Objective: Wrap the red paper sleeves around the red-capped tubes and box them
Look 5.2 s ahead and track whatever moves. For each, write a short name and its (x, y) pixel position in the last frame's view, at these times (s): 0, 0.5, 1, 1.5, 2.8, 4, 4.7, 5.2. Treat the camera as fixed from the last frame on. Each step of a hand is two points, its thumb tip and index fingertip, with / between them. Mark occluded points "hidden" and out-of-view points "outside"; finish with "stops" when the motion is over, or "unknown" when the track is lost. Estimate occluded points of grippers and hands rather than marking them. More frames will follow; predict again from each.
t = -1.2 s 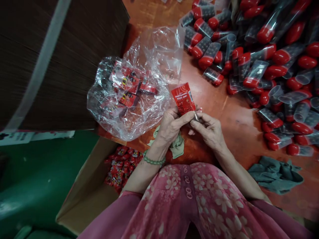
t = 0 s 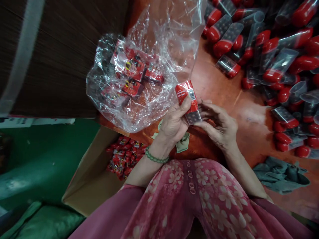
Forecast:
red-capped clear tube: (192, 112) (198, 115) (136, 141) hidden hidden hidden hidden hidden
red printed sleeve: (186, 96) (196, 108) (138, 145) hidden hidden hidden hidden hidden
red-capped clear tube: hidden hidden hidden hidden outside (225, 125) (219, 133) (221, 143)
red printed sleeve: hidden hidden (200, 110) (200, 110) (205, 107) (204, 123) (200, 130) (205, 140)
left hand: (193, 94)/(203, 103) (206, 111)/(217, 113) (148, 146)/(152, 144) (140, 156)/(133, 145) (205, 108)/(204, 111) (212, 128)/(208, 127) (209, 134)/(207, 135) (213, 145)/(211, 146)
right hand: (195, 126)/(199, 106) (198, 125)/(200, 116) (193, 133)/(189, 127) (206, 114)/(201, 111) (309, 61)/(316, 46) (225, 132)/(218, 121) (216, 139)/(207, 132) (218, 148)/(210, 143)

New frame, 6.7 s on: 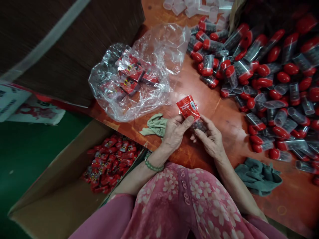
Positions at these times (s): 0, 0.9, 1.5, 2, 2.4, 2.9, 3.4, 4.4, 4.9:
red-capped clear tube: (197, 123) (202, 124) (202, 122) (204, 120) (203, 118) (113, 161) hidden hidden hidden
red printed sleeve: (188, 108) (194, 110) (202, 117) (203, 117) (203, 120) (110, 166) hidden hidden hidden
left hand: (196, 118)/(195, 121) (205, 119)/(202, 123) (208, 125)/(207, 127) (206, 118)/(206, 124) (205, 122)/(205, 125) (110, 168)/(114, 165) (159, 135)/(163, 122) (187, 115)/(191, 113) (194, 118)/(191, 117)
right hand: (196, 131)/(197, 115) (195, 132)/(202, 118) (198, 130)/(203, 113) (200, 129)/(203, 117) (198, 130)/(202, 123) (177, 136)/(175, 124) (166, 133)/(166, 135) (193, 115)/(191, 118) (225, 83)/(233, 73)

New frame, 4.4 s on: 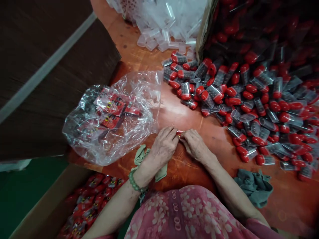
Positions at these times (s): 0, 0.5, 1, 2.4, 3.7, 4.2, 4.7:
red-capped clear tube: hidden (211, 100) (205, 119) (187, 152) (184, 143) (182, 142) (180, 142)
red printed sleeve: (180, 134) (178, 136) (177, 136) (177, 154) (169, 135) (169, 131) (170, 130)
left hand: (175, 141)/(179, 137) (182, 142)/(180, 141) (178, 137)/(177, 138) (180, 157)/(183, 154) (178, 142)/(179, 142) (176, 137)/(176, 135) (179, 137)/(184, 136)
right hand: (181, 140)/(180, 141) (203, 105)/(209, 96) (208, 122)/(204, 115) (187, 155)/(180, 152) (184, 150)/(181, 140) (179, 150)/(179, 139) (176, 152)/(181, 142)

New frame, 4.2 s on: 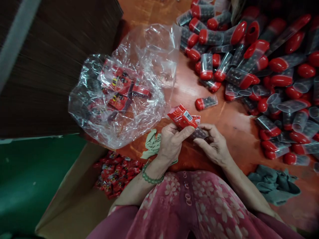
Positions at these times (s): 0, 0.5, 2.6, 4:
red-capped clear tube: (206, 103) (206, 103) (206, 103) (217, 128)
left hand: (194, 126)/(191, 123) (196, 126)/(201, 125) (137, 174)/(133, 157) (191, 131)/(189, 132)
right hand: (194, 140)/(195, 128) (191, 143)/(196, 131) (199, 129)/(193, 126) (217, 134)/(210, 126)

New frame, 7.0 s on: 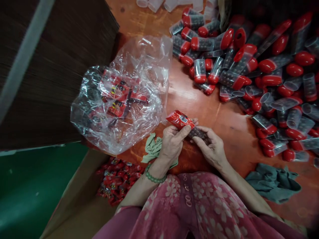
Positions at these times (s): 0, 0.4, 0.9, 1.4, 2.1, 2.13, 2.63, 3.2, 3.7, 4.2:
red-capped clear tube: (196, 131) (199, 132) (200, 129) (198, 128) (201, 127) (202, 127) (196, 130) (187, 137) (152, 163) hidden
red printed sleeve: (180, 121) (182, 118) (185, 118) (185, 114) (187, 113) (188, 113) (184, 119) (183, 134) (156, 165) hidden
left hand: (192, 125)/(193, 123) (197, 126)/(198, 122) (202, 125)/(204, 123) (194, 121)/(198, 120) (199, 122)/(198, 119) (199, 122)/(199, 120) (194, 122)/(197, 119) (196, 143)/(198, 138) (162, 167)/(165, 158) (154, 166)/(154, 155)
right hand: (194, 138)/(193, 130) (194, 136)/(194, 129) (195, 135)/(196, 130) (194, 132)/(195, 125) (195, 131)/(197, 124) (196, 131)/(198, 123) (198, 138)/(197, 125) (191, 149)/(197, 142) (180, 155)/(182, 149) (195, 131)/(189, 130)

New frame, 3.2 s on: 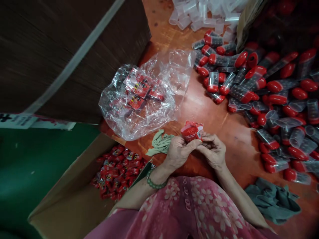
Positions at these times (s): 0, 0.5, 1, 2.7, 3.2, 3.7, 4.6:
red-capped clear tube: (194, 136) (159, 154) hidden hidden hidden hidden hidden
red printed sleeve: (191, 133) (162, 156) hidden hidden hidden hidden hidden
red-capped clear tube: hidden hidden hidden hidden (215, 123) (208, 133) (204, 137)
red printed sleeve: (194, 124) (194, 124) (194, 124) (197, 139) (187, 121) (195, 131) (189, 136)
left hand: (203, 142)/(204, 139) (168, 159)/(170, 152) (159, 158)/(163, 146) (199, 131)/(197, 134) (189, 127)/(187, 127) (191, 134)/(189, 134) (192, 144)/(192, 137)
right hand: (197, 147)/(202, 143) (185, 152)/(187, 147) (200, 134)/(195, 132) unknown

